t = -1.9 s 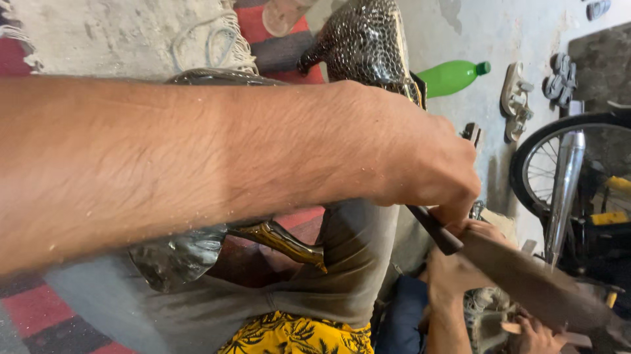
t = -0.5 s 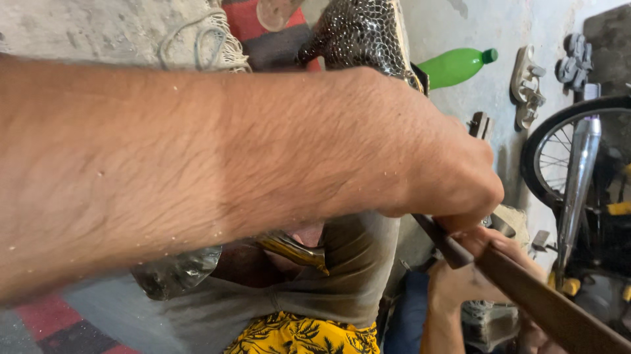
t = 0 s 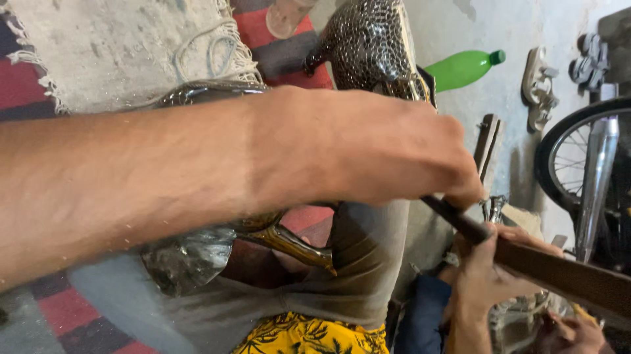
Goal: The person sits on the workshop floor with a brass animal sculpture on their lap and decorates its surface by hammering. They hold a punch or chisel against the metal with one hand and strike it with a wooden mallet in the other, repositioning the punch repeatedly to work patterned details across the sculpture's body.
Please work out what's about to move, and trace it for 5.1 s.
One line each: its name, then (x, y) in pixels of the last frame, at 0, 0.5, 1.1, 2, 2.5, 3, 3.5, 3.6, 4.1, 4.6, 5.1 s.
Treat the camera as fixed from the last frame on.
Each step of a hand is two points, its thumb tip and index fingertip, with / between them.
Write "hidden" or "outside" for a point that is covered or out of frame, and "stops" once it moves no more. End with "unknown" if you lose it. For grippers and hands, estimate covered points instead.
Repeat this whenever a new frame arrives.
dark metal chisel with red band: (444, 209) (450, 171) (443, 188) (442, 172) (442, 182) (317, 109) (359, 148) (365, 156) (367, 160) (319, 111) (304, 107)
dark wooden mallet stick: (562, 278) (587, 214) (534, 204) (574, 211) (564, 248) (502, 165) (508, 184) (509, 172) (525, 217) (500, 87) (384, 70)
left hand: (421, 184)/(443, 193) (418, 177)/(469, 155) (408, 194)/(467, 183) (416, 176)/(469, 164) (413, 184)/(470, 175) (312, 141)/(319, 86) (332, 157)/(380, 132) (342, 165)/(395, 143) (342, 170)/(391, 148) (313, 142)/(319, 87) (302, 139)/(297, 84)
right hand: (469, 230)/(483, 234) (500, 216)/(512, 220) (483, 216)/(494, 224) (491, 211)/(500, 217) (498, 207)/(529, 201) (434, 218)/(449, 198) (439, 226)/(458, 200) (445, 231)/(475, 205) (453, 255)/(471, 225) (475, 206)/(478, 171) (466, 127)/(476, 63)

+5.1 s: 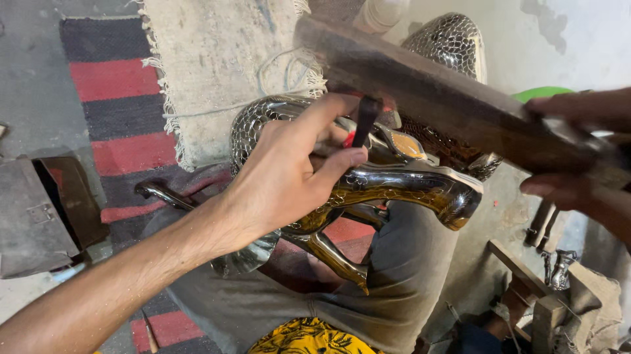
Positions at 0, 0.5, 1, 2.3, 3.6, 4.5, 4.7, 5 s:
dark metal chisel with red band: (363, 126) (377, 129) (400, 158) (456, 241) (362, 155) (356, 150) (346, 155) (360, 149)
dark wooden mallet stick: (449, 98) (530, 93) (569, 137) (581, 265) (442, 78) (439, 62) outside (542, 16)
left hand: (357, 155)/(361, 104) (368, 159)/(380, 114) (376, 178)/(413, 140) (376, 197)/(434, 199) (360, 173)/(355, 151) (363, 166)/(349, 146) (368, 165)/(349, 140) (367, 165)/(357, 148)
right hand: (533, 167)/(554, 102) (517, 199)/(523, 142) (546, 252)/(573, 213) (475, 303)/(528, 300) (578, 133)/(584, 115) (578, 137)/(577, 106) (580, 125)/(581, 91) (597, 104)/(597, 67)

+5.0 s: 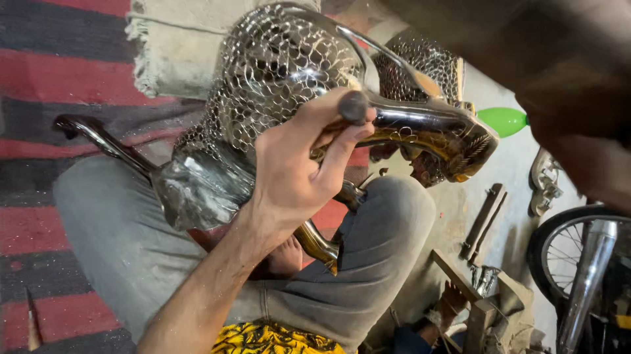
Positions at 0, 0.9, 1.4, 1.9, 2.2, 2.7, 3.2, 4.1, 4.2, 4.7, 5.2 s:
dark metal chisel with red band: (355, 110) (419, 148) (414, 177) (418, 135) (418, 155) (410, 146) (396, 137) (349, 103) (345, 110) (351, 107) (356, 105)
dark wooden mallet stick: (513, 39) (502, 184) (545, 260) (541, 212) (557, 185) (492, 134) (523, 114) (575, 111) (602, 126) (412, 110) (507, 90)
left hand: (358, 130)/(353, 107) (370, 150)/(436, 136) (373, 155)/(434, 173) (385, 149)/(445, 123) (363, 153)/(444, 140) (369, 157)/(435, 136) (365, 148)/(400, 120) (357, 123)/(356, 82) (353, 127)/(349, 93) (354, 131)/(353, 113) (358, 123)/(363, 98)
right hand: (545, 123)/(548, 92) (482, 192)/(506, 200) (481, 203)/(505, 209) (457, 211)/(472, 211) (470, 208)/(486, 210) (500, 203)/(526, 205) (501, 182)/(520, 180) (476, 190)/(493, 179) (496, 187)/(512, 174) (522, 148)/(552, 111) (522, 173)/(560, 161)

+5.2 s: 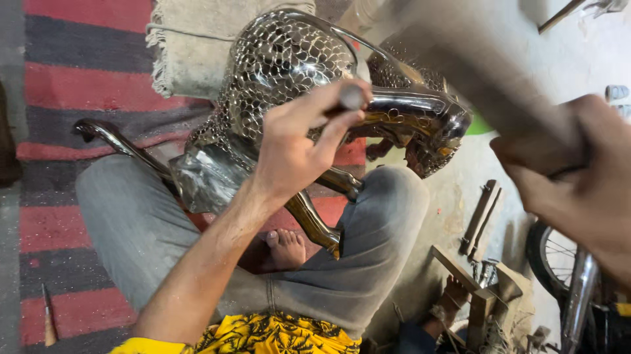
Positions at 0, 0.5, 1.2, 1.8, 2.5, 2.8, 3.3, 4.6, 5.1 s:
dark metal chisel with red band: (351, 99) (349, 104) hidden hidden (360, 115) (378, 121) (407, 147) (391, 101) (397, 119)
dark wooden mallet stick: (488, 84) (488, 54) (391, 92) (376, 102) (421, 61) (601, 132) (496, 170) (524, 201) (601, 191)
left hand: (354, 116)/(357, 92) (356, 125)/(352, 90) (345, 126)/(333, 116) (354, 130)/(346, 114) (359, 129)/(361, 109) (362, 135)/(384, 100) (368, 157)/(412, 129) (379, 127)/(402, 80) (391, 136)/(401, 103)
right hand: (507, 158)/(540, 145) (532, 137)/(549, 103) (499, 104)/(497, 75) (500, 111)/(502, 81) (514, 135)/(528, 109) (540, 135)/(551, 141) (483, 177)/(500, 179) (436, 229)/(446, 227) (535, 191)/(543, 195)

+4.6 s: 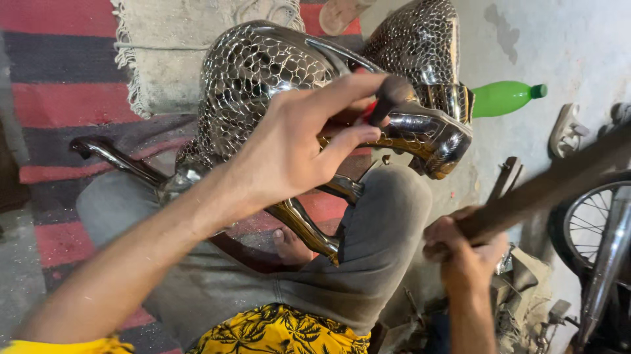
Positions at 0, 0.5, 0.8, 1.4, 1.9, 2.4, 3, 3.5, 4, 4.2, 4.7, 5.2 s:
dark metal chisel with red band: (385, 106) (392, 124) (413, 131) (427, 157) (425, 172) (412, 194) (399, 202) (400, 195) (422, 194) (418, 201) (419, 214) (428, 184)
dark wooden mallet stick: (542, 192) (630, 187) (518, 137) (581, 228) (547, 244) (487, 247) (505, 311) (454, 216) (520, 280) (523, 280) (511, 322) (529, 291)
left hand: (374, 133)/(395, 83) (388, 140)/(395, 109) (399, 137)/(433, 113) (395, 152)/(456, 145) (379, 144)/(432, 158) (383, 157)/(406, 174) (386, 163)/(401, 180) (395, 161)/(418, 185) (394, 167)/(436, 174) (398, 172)/(434, 181) (406, 177)/(426, 186) (393, 160)/(428, 173)
right hand: (445, 222)/(456, 219) (553, 186)/(562, 189) (554, 197)/(577, 185) (512, 194)/(554, 193) (466, 196)/(478, 207) (427, 207)/(443, 213) (432, 214)/(432, 214) (421, 209)/(439, 213) (426, 226)/(452, 236) (431, 224)/(446, 237) (431, 225)/(425, 232) (462, 225)/(472, 239)

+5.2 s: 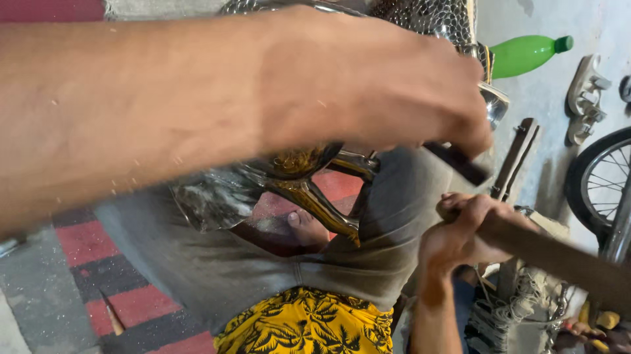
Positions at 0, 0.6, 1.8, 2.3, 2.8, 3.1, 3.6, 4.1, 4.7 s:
dark metal chisel with red band: (449, 156) (449, 153) (429, 76) (445, 76) (457, 114) (455, 139) (499, 96) (470, 193) (464, 202)
dark wooden mallet stick: (552, 256) (584, 222) outside outside outside (536, 148) (589, 241) (610, 253) (548, 260)
left hand: (410, 134)/(447, 145) (418, 128)/(460, 145) (407, 105)/(422, 54) (422, 104)/(438, 62) (431, 122)/(488, 96) (424, 136)/(485, 128) (466, 112)/(554, 87) (449, 163)/(483, 190) (446, 173)/(474, 193)
right hand: (480, 194)/(491, 207) (500, 190)/(528, 193) (577, 152)/(578, 158) (606, 128)/(630, 88) (567, 152)/(594, 145) (533, 173)/(561, 173) (463, 211)/(483, 216) (477, 213)/(503, 218) (496, 216)/(506, 223)

